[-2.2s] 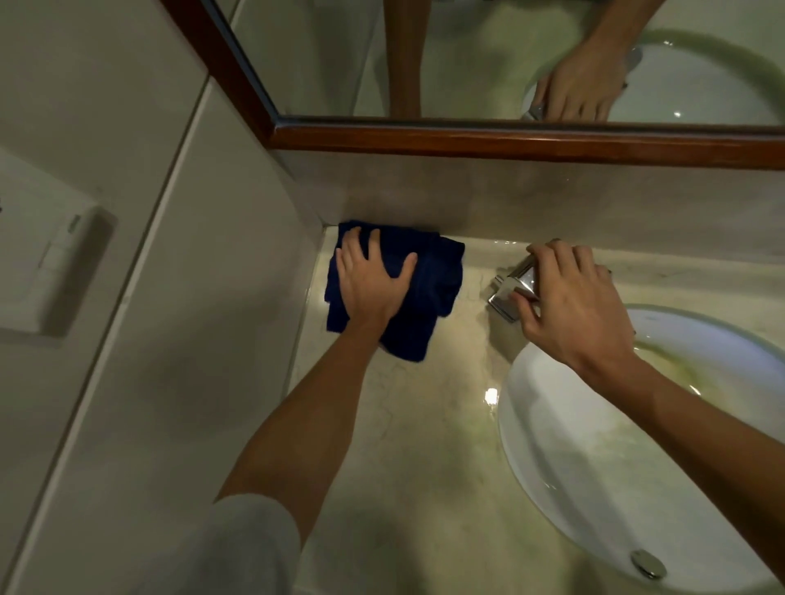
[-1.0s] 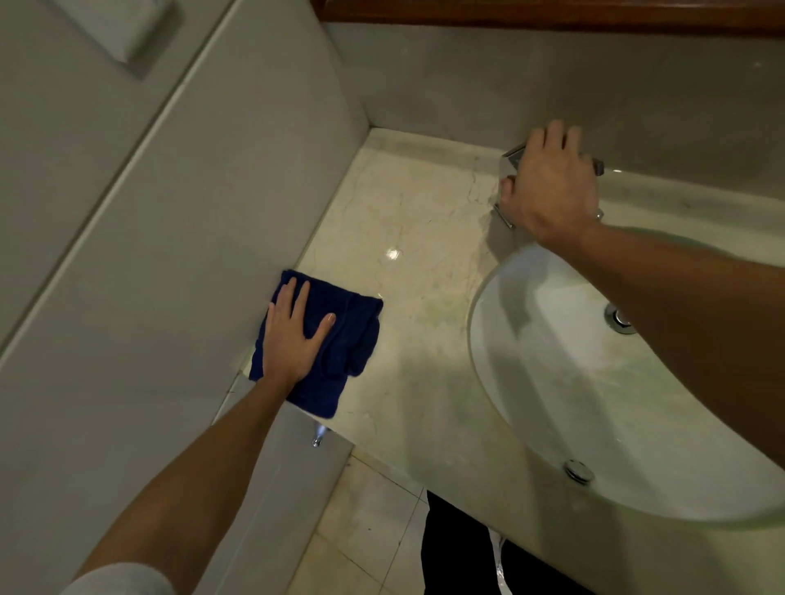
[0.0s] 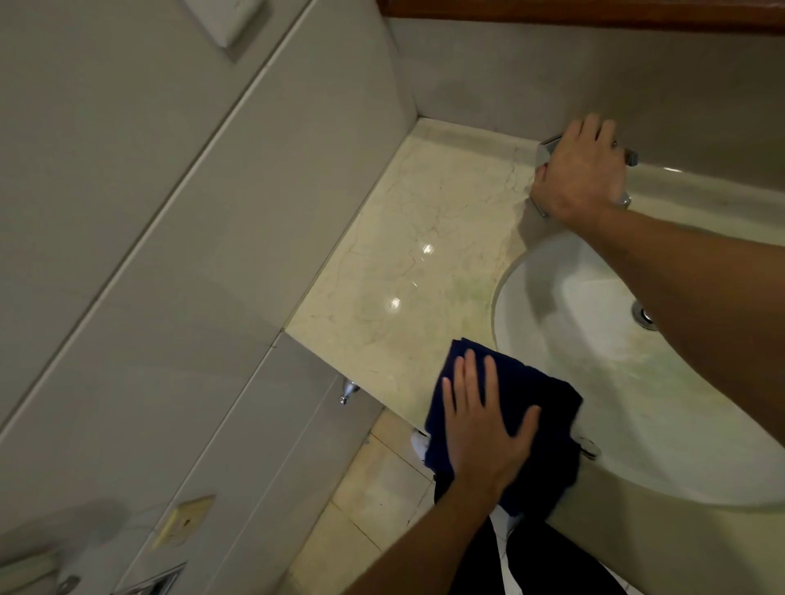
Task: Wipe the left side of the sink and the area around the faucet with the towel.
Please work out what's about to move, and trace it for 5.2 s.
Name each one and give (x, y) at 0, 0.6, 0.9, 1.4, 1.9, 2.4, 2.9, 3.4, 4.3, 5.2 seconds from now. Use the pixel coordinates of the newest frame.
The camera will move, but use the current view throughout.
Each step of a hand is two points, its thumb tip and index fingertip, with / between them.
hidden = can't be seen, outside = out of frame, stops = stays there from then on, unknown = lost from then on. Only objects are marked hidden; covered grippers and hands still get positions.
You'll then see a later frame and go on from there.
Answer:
dark blue towel: (503, 423) (471, 358) (472, 254) (482, 190) (448, 372) (488, 246) (501, 183) (484, 177) (484, 396) (470, 355)
left hand: (530, 400)/(485, 355) (485, 321)/(445, 294) (485, 225)/(457, 201) (497, 165)/(475, 143) (458, 340)/(425, 312) (507, 216)/(477, 195) (529, 151)/(495, 139) (499, 148)/(474, 132) (497, 376)/(457, 343) (480, 326)/(445, 299)
right hand: (547, 166)/(582, 138) (551, 165)/(583, 141) (549, 168)/(581, 142) (546, 170)/(577, 142) (545, 167)/(578, 140) (549, 166)/(580, 140) (545, 170)/(575, 141) (541, 172)/(566, 139) stops

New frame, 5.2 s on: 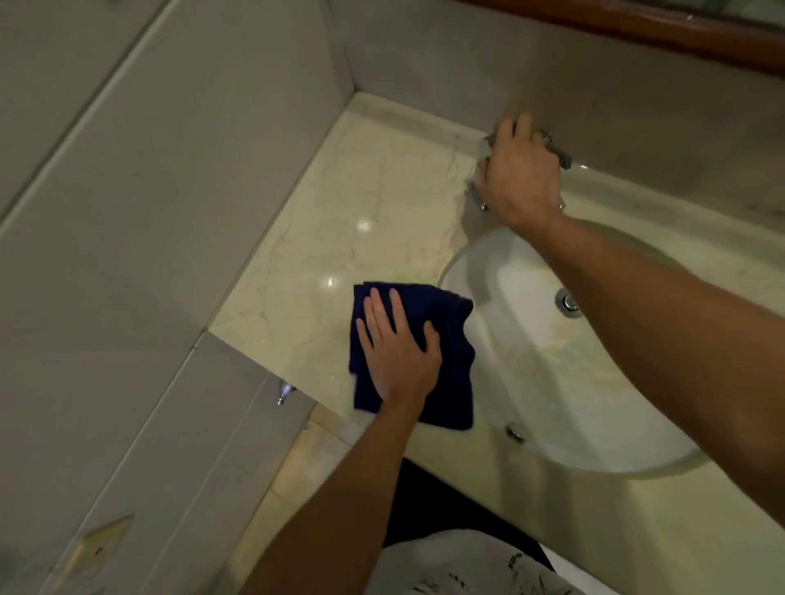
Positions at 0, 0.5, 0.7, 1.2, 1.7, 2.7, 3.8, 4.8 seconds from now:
dark blue towel: (412, 353) (415, 194) (420, 193) (420, 182) (415, 176) (414, 195) (408, 211) (401, 216)
left hand: (423, 324)/(387, 296) (426, 173)/(401, 148) (418, 162)/(403, 142) (402, 212)/(414, 196) (423, 144)/(418, 157) (406, 158)/(397, 161) (368, 242)/(402, 217) (396, 176)/(398, 166)
right hand: (492, 158)/(510, 135) (487, 164)/(507, 144) (486, 161)/(506, 141) (486, 163)/(503, 142) (489, 160)/(504, 141) (487, 159)/(503, 141) (486, 159)/(504, 141) (431, 177)/(433, 147)

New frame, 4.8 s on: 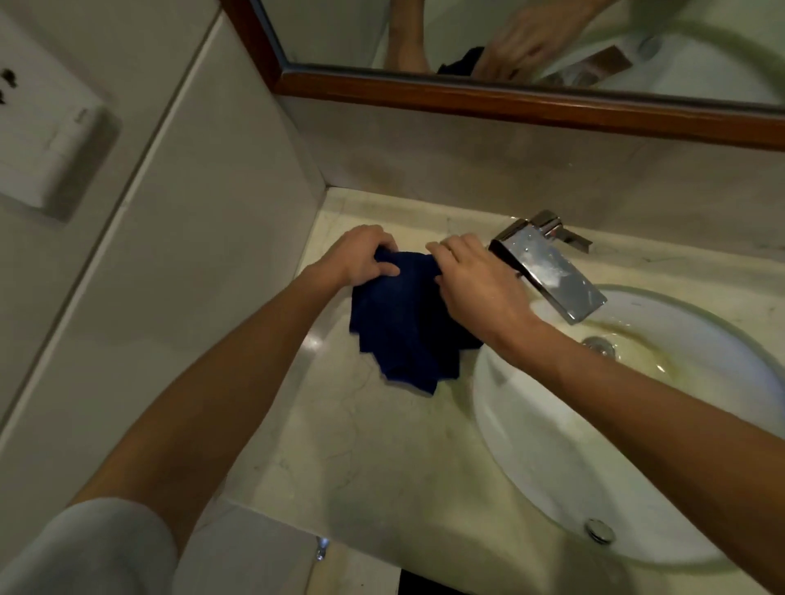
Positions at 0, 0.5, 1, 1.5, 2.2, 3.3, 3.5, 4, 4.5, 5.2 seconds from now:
dark blue towel: (415, 317) (414, 290) (413, 278) (425, 262) (430, 231) (505, 223) (511, 227) (618, 250) (570, 243) (777, 289)
left hand: (396, 271)/(394, 257) (390, 242)/(381, 225) (381, 319)/(388, 303) (379, 240)/(372, 231) (452, 245)/(445, 220) (455, 267)/(449, 236) (465, 287)/(450, 258) (462, 283)/(447, 261) (462, 281)/(450, 266) (461, 280)/(450, 269)
right hand: (446, 278)/(439, 246) (432, 239)/(424, 220) (446, 322)/(437, 295) (449, 253)/(447, 226) (532, 227)/(524, 222) (605, 202)/(584, 192) (554, 255)/(549, 223) (663, 270)/(675, 247) (529, 243)/(524, 224) (739, 282)/(742, 250)

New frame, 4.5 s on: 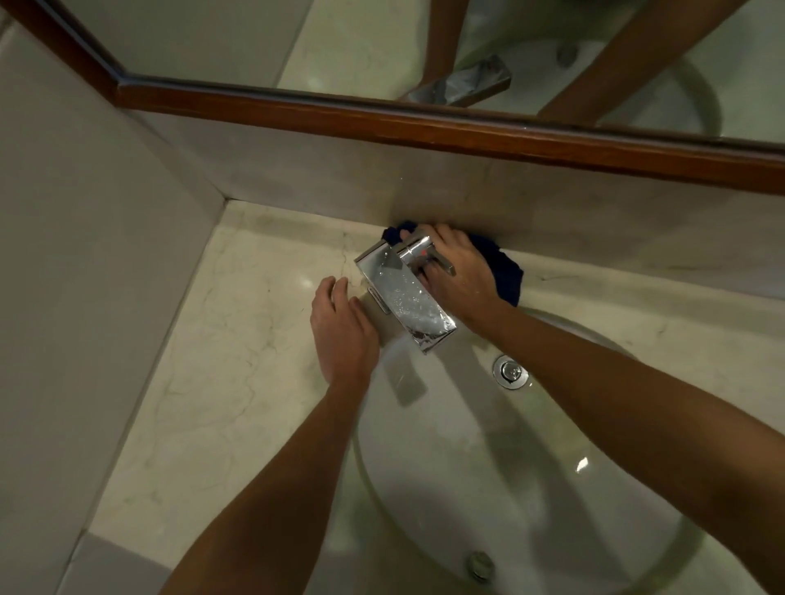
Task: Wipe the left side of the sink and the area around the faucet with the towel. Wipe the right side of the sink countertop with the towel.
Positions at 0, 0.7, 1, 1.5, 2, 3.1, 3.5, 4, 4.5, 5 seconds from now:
dark blue towel: (460, 260) (661, 309) (510, 276) (488, 298) (559, 289) (594, 415) (573, 495) (489, 519) (474, 492) (632, 444)
left hand: (348, 300)/(341, 284) (347, 300)/(342, 287) (347, 299)/(342, 286) (346, 299)/(342, 284) (346, 299)/(341, 283) (592, 388)/(616, 376) (483, 375)/(570, 365) unknown
right hand: (418, 260)/(416, 240) (626, 302)/(631, 268) (468, 274)/(468, 242) (447, 317)/(435, 297) (524, 298)/(516, 265) (635, 397)/(601, 410) (641, 475)/(597, 462) (519, 511)/(515, 505) (574, 448)/(551, 481) (682, 409)/(651, 430)

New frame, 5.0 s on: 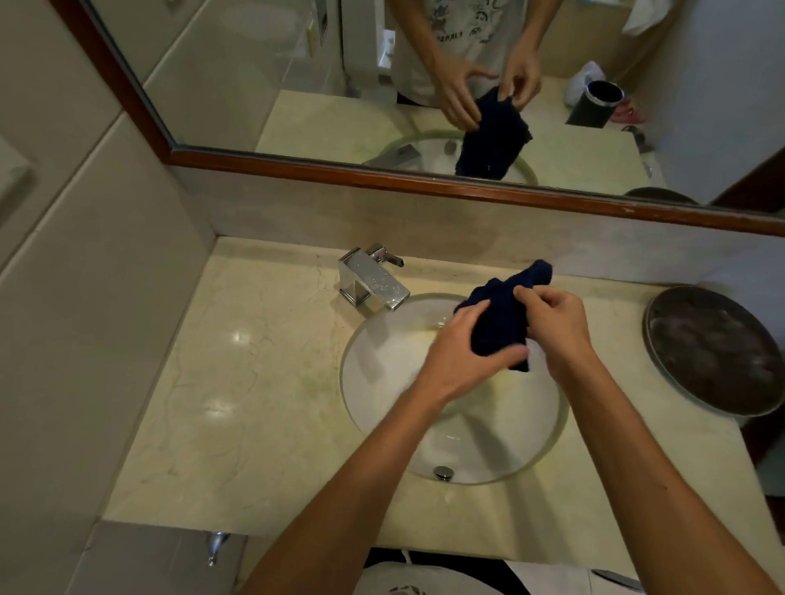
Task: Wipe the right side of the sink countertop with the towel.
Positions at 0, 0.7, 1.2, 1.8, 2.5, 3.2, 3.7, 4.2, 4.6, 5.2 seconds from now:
dark blue towel: (503, 314) (551, 381) (506, 287) (420, 280) (430, 282) (526, 294) (575, 298) (573, 298) (594, 317) (638, 427)
left hand: (522, 346)/(492, 305) (526, 378)/(530, 362) (465, 307)/(454, 300) (444, 412)/(446, 410) (472, 428)/(470, 441) (472, 429)/(458, 446) (473, 431)/(470, 447) (471, 430)/(473, 450) stops
right hand: (518, 290)/(509, 306) (577, 384)/(581, 380) (526, 279)/(527, 264) (402, 281)/(409, 267) (422, 282)/(426, 268) (520, 290)/(524, 277) (547, 289)/(566, 282) (550, 298)/(562, 280) (568, 318)/(585, 298) (612, 432)/(625, 398)

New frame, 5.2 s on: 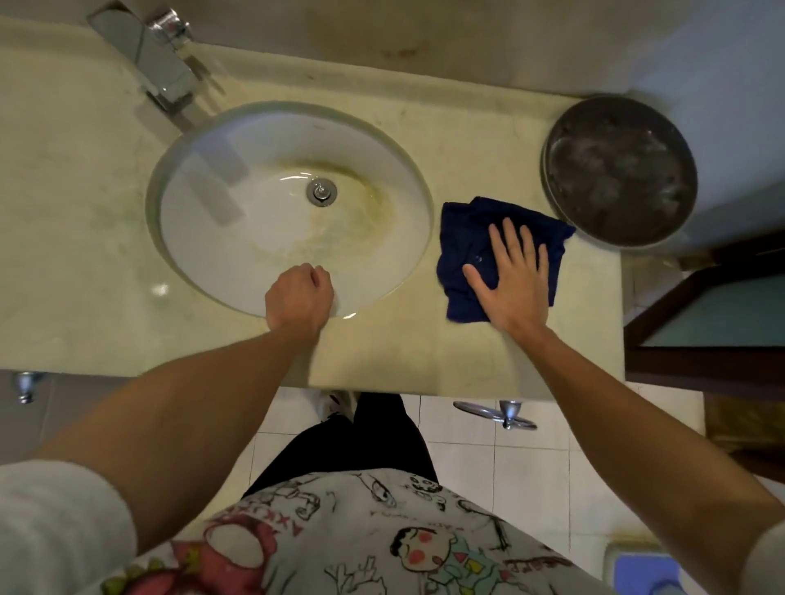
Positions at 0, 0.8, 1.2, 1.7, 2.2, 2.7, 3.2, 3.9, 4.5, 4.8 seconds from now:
dark blue towel: (503, 259) (583, 295) (553, 353) (467, 230) (400, 344) (227, 327) (385, 337) (457, 184) (457, 132) (457, 250)
left hand: (314, 266)/(315, 293) (314, 265)/(313, 289) (314, 265)/(314, 290) (313, 262)/(316, 285) (282, 243)/(304, 261) (188, 206)/(222, 222) (235, 246)/(247, 258) (251, 249)/(254, 262) (255, 248)/(258, 266) (255, 252)/(259, 272)
right hand: (472, 265)/(498, 229) (562, 281)/(589, 257) (527, 339)/(561, 315) (433, 216)/(464, 188) (371, 327)/(413, 303) (174, 332)/(214, 284) (359, 331)/(384, 289) (429, 172)/(461, 143) (438, 118)/(468, 95) (426, 238)/(460, 206)

